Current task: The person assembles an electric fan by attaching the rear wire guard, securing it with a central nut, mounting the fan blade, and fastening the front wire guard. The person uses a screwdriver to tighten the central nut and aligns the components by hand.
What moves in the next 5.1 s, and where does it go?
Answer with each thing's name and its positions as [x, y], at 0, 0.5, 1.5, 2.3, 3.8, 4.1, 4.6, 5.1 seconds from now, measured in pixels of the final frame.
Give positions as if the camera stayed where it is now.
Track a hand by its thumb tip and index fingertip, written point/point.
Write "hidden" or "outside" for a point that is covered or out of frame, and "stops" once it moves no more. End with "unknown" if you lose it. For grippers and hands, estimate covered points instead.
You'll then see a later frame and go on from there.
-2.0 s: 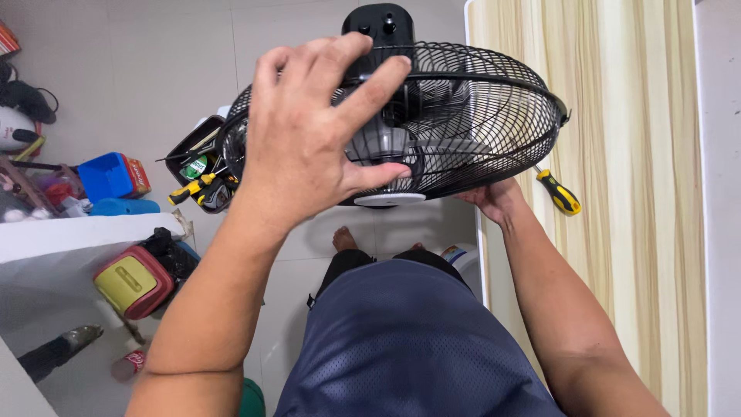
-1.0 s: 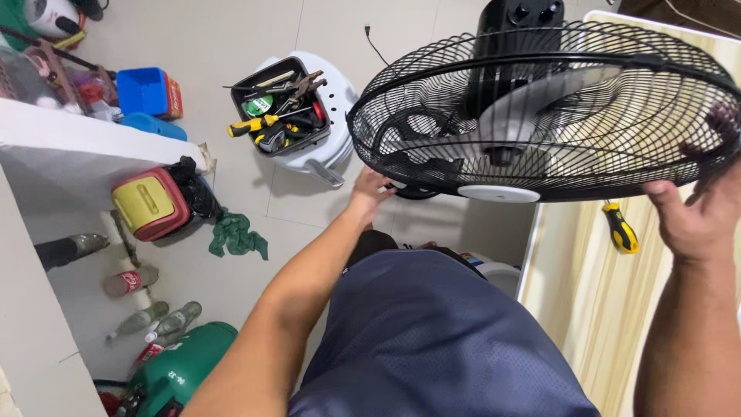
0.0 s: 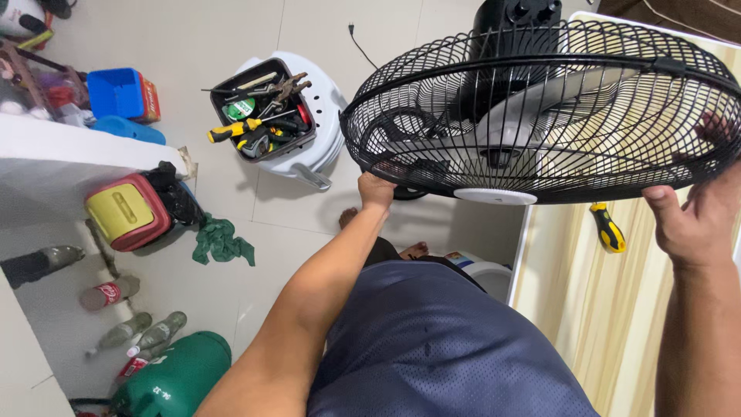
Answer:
black electric stand fan: [530, 116] [522, 109] [524, 113] [535, 115] [563, 122] [566, 142] [556, 148] [545, 157]
left hand: [395, 173]/[393, 173] [355, 153]/[385, 157] [370, 155]/[389, 161] [328, 126]/[331, 125] [358, 39]/[389, 44] [369, 156]/[376, 63] [395, 176]/[377, 79] [386, 156]/[366, 83]
right hand: [645, 187]/[710, 135] [627, 186]/[739, 128] [648, 196]/[738, 137] [645, 192]/[727, 142] [675, 201]/[701, 151] [682, 228]/[721, 149] [706, 222]/[698, 157] [723, 181]/[695, 151]

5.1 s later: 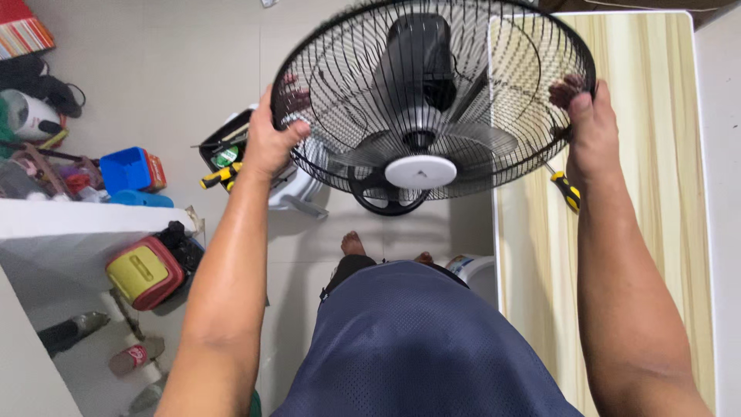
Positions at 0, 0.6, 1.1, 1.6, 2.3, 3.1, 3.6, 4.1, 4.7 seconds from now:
black electric stand fan: [428, 98] [428, 95] [431, 99] [427, 95] [397, 92] [438, 132] [417, 109] [414, 99] [413, 96]
black power cord: [320, 57] [320, 57] [320, 57] [320, 57] [335, 65] outside [367, 82] [369, 85] [371, 93]
left hand: [311, 127]/[293, 79] [312, 143]/[289, 82] [264, 104]/[292, 72] [369, 109]/[380, 97] [365, 136]/[363, 136] [338, 38]/[335, 31] [409, 109]/[405, 117] [408, 121]/[412, 125] [400, 124]/[404, 127]
right hand: [582, 94]/[568, 82] [571, 120]/[567, 86] [579, 115]/[585, 78] [520, 55]/[547, 30] [467, 14]/[498, 17] [548, 76]/[564, 71] [498, 45]/[523, 40] [486, 27]/[512, 30] [483, 16]/[511, 26]

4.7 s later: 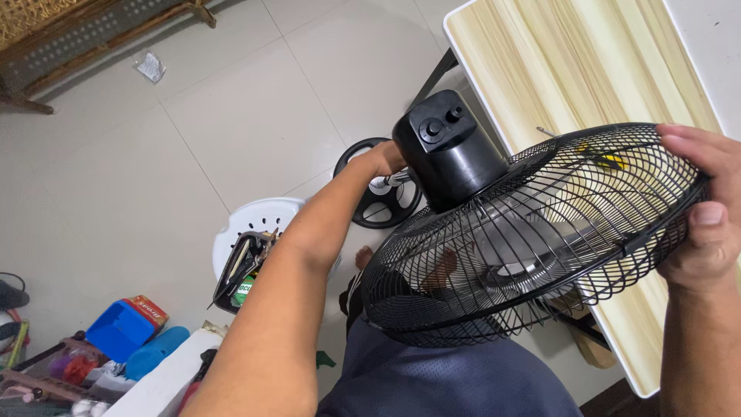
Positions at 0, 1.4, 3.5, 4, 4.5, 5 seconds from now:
black electric stand fan: [521, 226] [516, 228] outside stops
black power cord: [396, 177] [389, 180] [586, 268] [358, 154] [246, 217] [285, 332]
right hand: [712, 210]/[669, 142] [715, 210]/[670, 135] outside [620, 126]/[606, 109] [578, 108]/[556, 97] [658, 126]/[638, 95]

